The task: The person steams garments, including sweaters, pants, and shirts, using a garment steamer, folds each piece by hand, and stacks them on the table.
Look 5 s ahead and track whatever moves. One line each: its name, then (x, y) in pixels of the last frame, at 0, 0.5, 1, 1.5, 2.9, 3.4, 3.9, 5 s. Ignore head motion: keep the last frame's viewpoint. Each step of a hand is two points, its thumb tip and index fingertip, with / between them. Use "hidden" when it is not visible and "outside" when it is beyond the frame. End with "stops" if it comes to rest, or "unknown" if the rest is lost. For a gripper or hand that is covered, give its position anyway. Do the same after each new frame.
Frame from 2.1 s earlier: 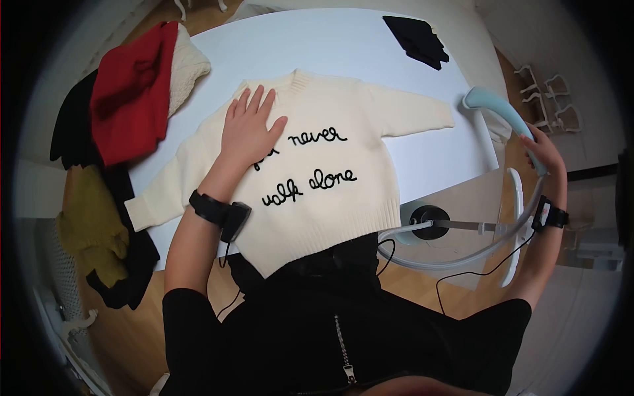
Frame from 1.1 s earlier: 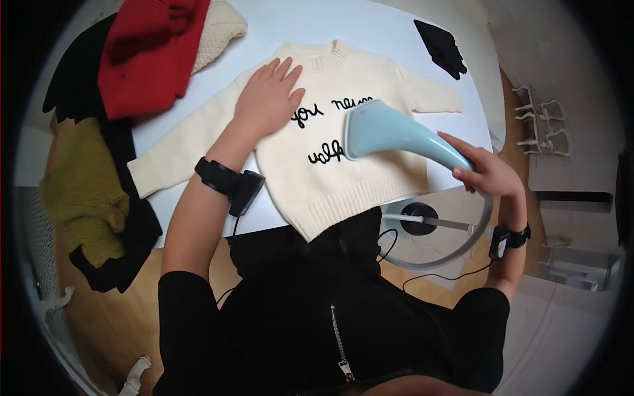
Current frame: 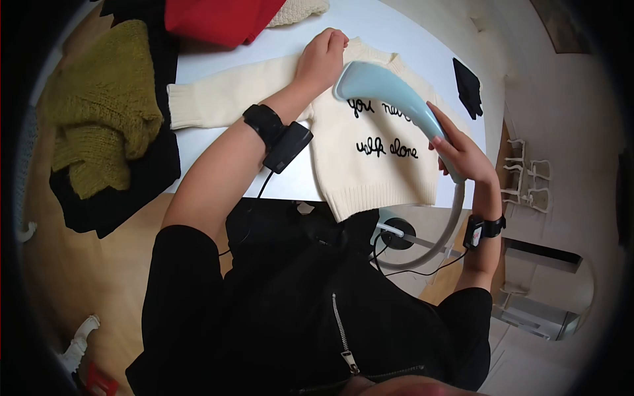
light blue garment steamer head: (390, 89) (424, 193) (300, 86) (329, 71) (449, 54) (434, 36) (444, 49) (445, 49)
cream sweater with black lettering: (376, 131) (376, 131) (367, 134) (381, 131) (381, 122) (381, 122) (381, 122) (355, 105)
left hand: (337, 36)/(344, 44) (352, 50)/(350, 59) (172, 101)/(185, 84) (191, 127)/(184, 128) (297, 101)/(299, 71) (299, 102)/(299, 74) (325, 157)/(341, 129) (321, 74)/(314, 60)
right hand: (435, 139)/(430, 108) (468, 238)/(463, 205) (384, 139)/(363, 85) (391, 113)/(375, 68) (459, 92)/(468, 77) (443, 62)/(447, 57) (446, 81)/(463, 67) (435, 95)/(441, 77)

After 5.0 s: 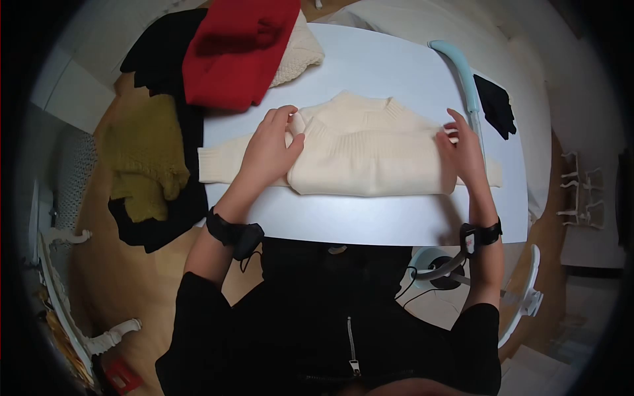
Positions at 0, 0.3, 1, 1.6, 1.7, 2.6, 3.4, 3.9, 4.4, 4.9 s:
cream sweater with black lettering: (369, 153) (358, 155) (348, 158) (357, 149) (356, 147) (346, 147) (346, 147) (349, 147) (335, 146) (340, 148)
left hand: (301, 141)/(297, 127) (251, 151)/(244, 131) (198, 163)/(207, 125) (379, 159)/(394, 126) (392, 170)/(403, 137) (384, 200)/(394, 161) (342, 177)/(345, 146) (340, 178)/(343, 146) (280, 131)/(293, 119) (325, 170)/(328, 150)
right hand: (440, 138)/(445, 115) (377, 167)/(372, 137) (379, 168)/(374, 143) (385, 160)/(378, 139) (395, 148)/(386, 132) (417, 128)/(404, 123) (468, 197)/(458, 187) (468, 140)/(454, 139) (377, 180)/(374, 157) (414, 128)/(419, 108)

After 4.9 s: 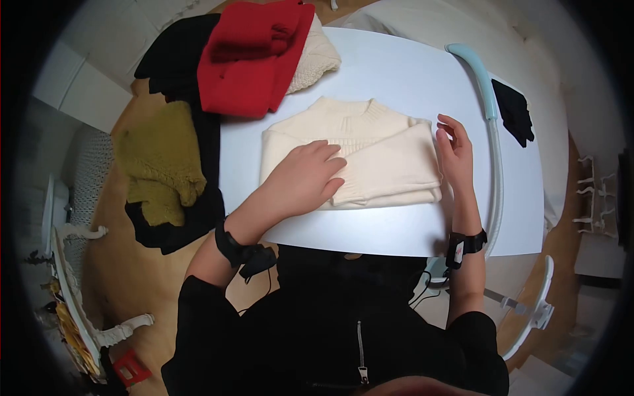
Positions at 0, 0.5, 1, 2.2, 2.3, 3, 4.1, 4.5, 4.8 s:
cream sweater with black lettering: (355, 158) (361, 158) (364, 163) (221, 29) (226, 25) (221, 31) stops
black shirt with cream collar: (513, 112) (513, 112) (513, 112) (513, 112) (513, 112) (516, 111) (516, 123) (389, 133) (394, 131)
left hand: (339, 181)/(343, 160) (287, 142)/(272, 125) (305, 172)/(299, 144) (179, 62)/(172, 46) (189, 55)/(186, 38) (331, 154)/(330, 153) (365, 122)/(359, 121) (378, 137)/(368, 98) (383, 151)/(385, 126)
right hand: (430, 137)/(436, 116) (423, 166)/(430, 160) (440, 167)/(438, 146) (280, 33)/(277, 12) (290, 35)/(287, 9) (507, 126)/(519, 118) (529, 111)/(525, 99) (424, 149)/(406, 124) (426, 151)/(418, 136)

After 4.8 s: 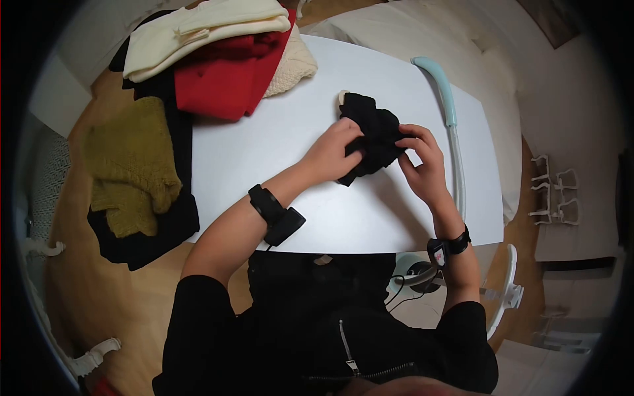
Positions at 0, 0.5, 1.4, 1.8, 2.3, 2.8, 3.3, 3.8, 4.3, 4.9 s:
light blue garment steamer head: (441, 81) (441, 81) (441, 81) (441, 81) (441, 81) (441, 81) (441, 81) (441, 81) (444, 82) (441, 62)
black shirt with cream collar: (371, 137) (364, 157) (381, 170) (360, 212) (347, 202) (414, 234) (364, 185) (369, 170) stops
left hand: (362, 155)/(364, 132) (302, 137)/(298, 122) (333, 123)/(326, 113) (303, 244)/(312, 231) (328, 146)/(308, 138) (385, 182)/(382, 158) (338, 87)/(333, 78) (346, 128)/(345, 103) (348, 116)/(344, 93) (345, 116)/(343, 98)
right hand: (403, 154)/(398, 141) (426, 196)/(424, 192) (428, 158)/(434, 152) (427, 258)/(419, 248) (378, 163)/(385, 150) (482, 207)/(481, 188) (414, 109)/(414, 98) (386, 127)/(393, 107) (422, 99)/(435, 83) (439, 84)/(446, 87)

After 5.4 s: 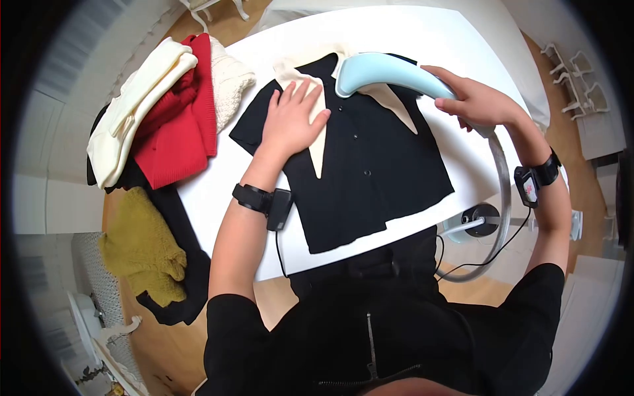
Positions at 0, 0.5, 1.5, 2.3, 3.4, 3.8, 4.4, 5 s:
light blue garment steamer head: (394, 73) (461, 197) (263, 141) (425, 146) (406, 1) (417, 10) (425, 14) (425, 14)
black shirt with cream collar: (359, 150) (359, 150) (359, 150) (359, 150) (359, 150) (359, 150) (359, 150) (361, 193)
left hand: (325, 112)/(318, 86) (320, 109)/(315, 84) (227, 109)/(236, 98) (272, 121)/(272, 109) (275, 124)/(272, 109) (274, 121)/(271, 109) (342, 235)/(342, 212) (314, 281)/(326, 269)
right hand: (437, 103)/(425, 72) (515, 221)/(499, 178) (343, 151)/(323, 109) (496, 177)/(482, 130) (426, 22)/(433, 13) (449, 55)/(453, 35) (439, 227)/(419, 189) (472, 221)/(463, 219)

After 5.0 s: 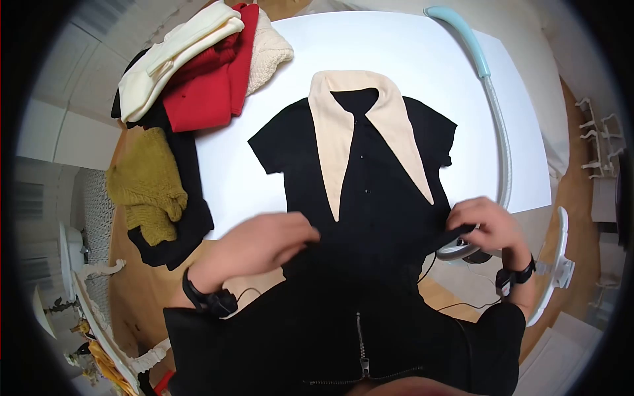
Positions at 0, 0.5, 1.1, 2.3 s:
black shirt with cream collar: (365, 178) (356, 126) (362, 125) (403, 130)
left hand: (300, 246)/(314, 236) (300, 95)/(292, 72) (285, 111)/(268, 108) (401, 119)/(396, 104)
right hand: (462, 231)/(453, 227) (419, 86)/(426, 61) (414, 104)/(431, 86) (436, 83)/(434, 85)

